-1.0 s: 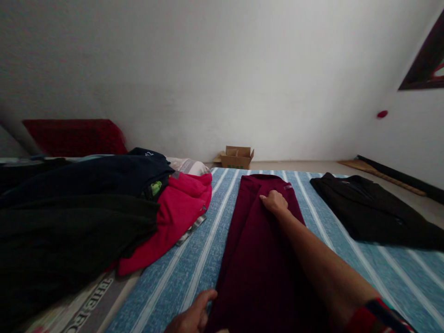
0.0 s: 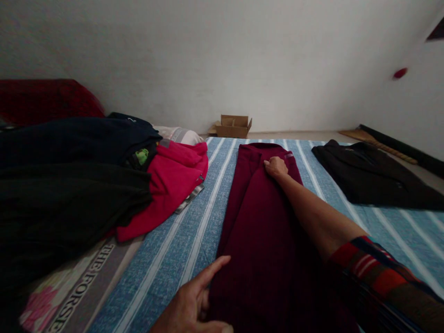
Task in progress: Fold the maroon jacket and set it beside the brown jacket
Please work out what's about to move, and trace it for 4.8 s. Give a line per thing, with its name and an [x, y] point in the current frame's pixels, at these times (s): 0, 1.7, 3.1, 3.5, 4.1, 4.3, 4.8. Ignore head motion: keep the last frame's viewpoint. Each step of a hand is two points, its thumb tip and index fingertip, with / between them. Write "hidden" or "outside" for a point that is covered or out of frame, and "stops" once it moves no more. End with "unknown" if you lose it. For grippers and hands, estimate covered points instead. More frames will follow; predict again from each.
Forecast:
maroon jacket: [265, 227] [269, 210] [265, 204] stops
left hand: [228, 331]/[225, 259] [269, 191]/[265, 186] [258, 165]/[258, 162] [256, 165]/[257, 161] [257, 164]/[259, 161] stops

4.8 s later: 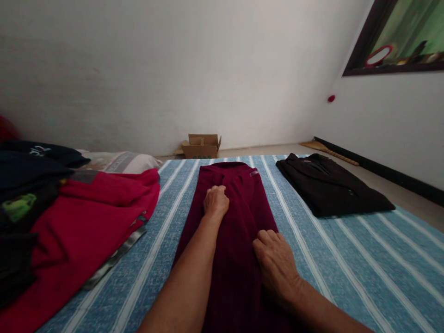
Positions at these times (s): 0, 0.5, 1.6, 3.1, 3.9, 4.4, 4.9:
maroon jacket: [233, 240] [232, 239] [231, 229] [230, 242] [238, 277] [237, 271] [237, 271]
left hand: [222, 195]/[226, 190] [235, 195]/[235, 195] [238, 195]/[233, 188] [244, 203]/[238, 197] outside outside outside
right hand: [253, 253]/[252, 255] [253, 266]/[251, 266] [220, 289]/[226, 251] [227, 288]/[229, 257] outside/[237, 295] outside outside

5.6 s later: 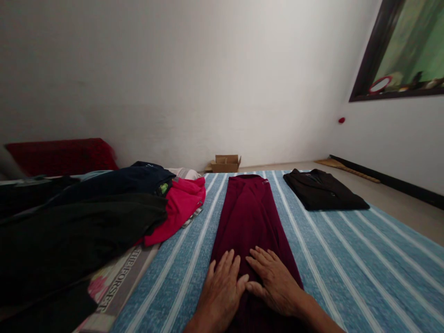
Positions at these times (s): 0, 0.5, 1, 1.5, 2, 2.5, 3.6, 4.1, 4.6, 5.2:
left hand: [244, 278]/[241, 258] [245, 277]/[240, 257] [241, 276]/[241, 257] [239, 270]/[241, 251] [236, 273]/[242, 255] [238, 277]/[244, 264] [236, 275]/[238, 254] [236, 276]/[237, 256] [216, 278]/[214, 264] [222, 289]/[213, 269]
right hand: [249, 284]/[245, 258] [248, 287]/[247, 258] [245, 311]/[242, 274] [244, 307]/[247, 268] [246, 318]/[250, 274] [237, 311]/[248, 271] [236, 316]/[242, 274] [233, 319]/[241, 275] outside/[241, 306] outside/[234, 313]

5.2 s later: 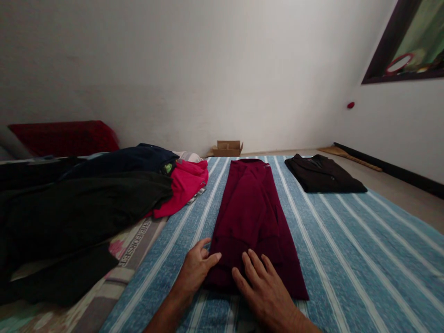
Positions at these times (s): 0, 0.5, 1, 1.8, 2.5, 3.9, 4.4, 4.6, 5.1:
left hand: [223, 252]/[214, 238] [254, 224]/[257, 222] [288, 237]/[288, 240] [265, 232]/[265, 224] [256, 235]/[256, 224] [252, 229]/[254, 221] [260, 237]/[254, 223] stops
right hand: [241, 290]/[233, 271] [249, 303]/[238, 278] [259, 206]/[260, 209] [248, 205]/[247, 205] [248, 203]/[250, 213] [250, 192]/[251, 196] stops

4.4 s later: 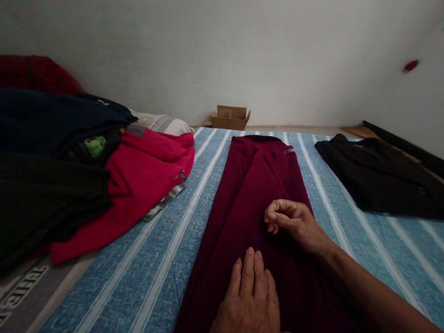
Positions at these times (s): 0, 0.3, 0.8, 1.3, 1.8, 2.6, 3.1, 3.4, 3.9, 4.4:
left hand: [284, 320]/[269, 272] [287, 324]/[268, 269] [287, 319]/[269, 270] [292, 319]/[274, 270] [293, 318]/[276, 274] [294, 324]/[275, 270] [297, 327]/[276, 268] [295, 325]/[278, 262] [296, 326]/[279, 267] [296, 327]/[276, 271]
right hand: [267, 215]/[269, 220] [268, 214]/[270, 219] [267, 212]/[268, 218] [299, 290]/[298, 295] unknown

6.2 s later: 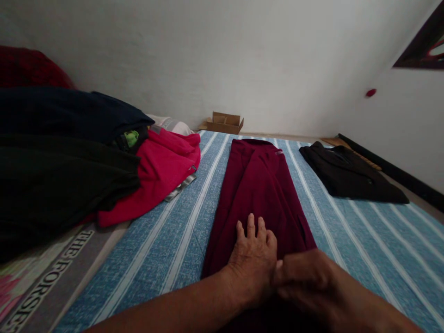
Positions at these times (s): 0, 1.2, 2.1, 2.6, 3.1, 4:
right hand: [276, 276]/[272, 291] [246, 204]/[246, 206] [376, 189]/[371, 190] unknown

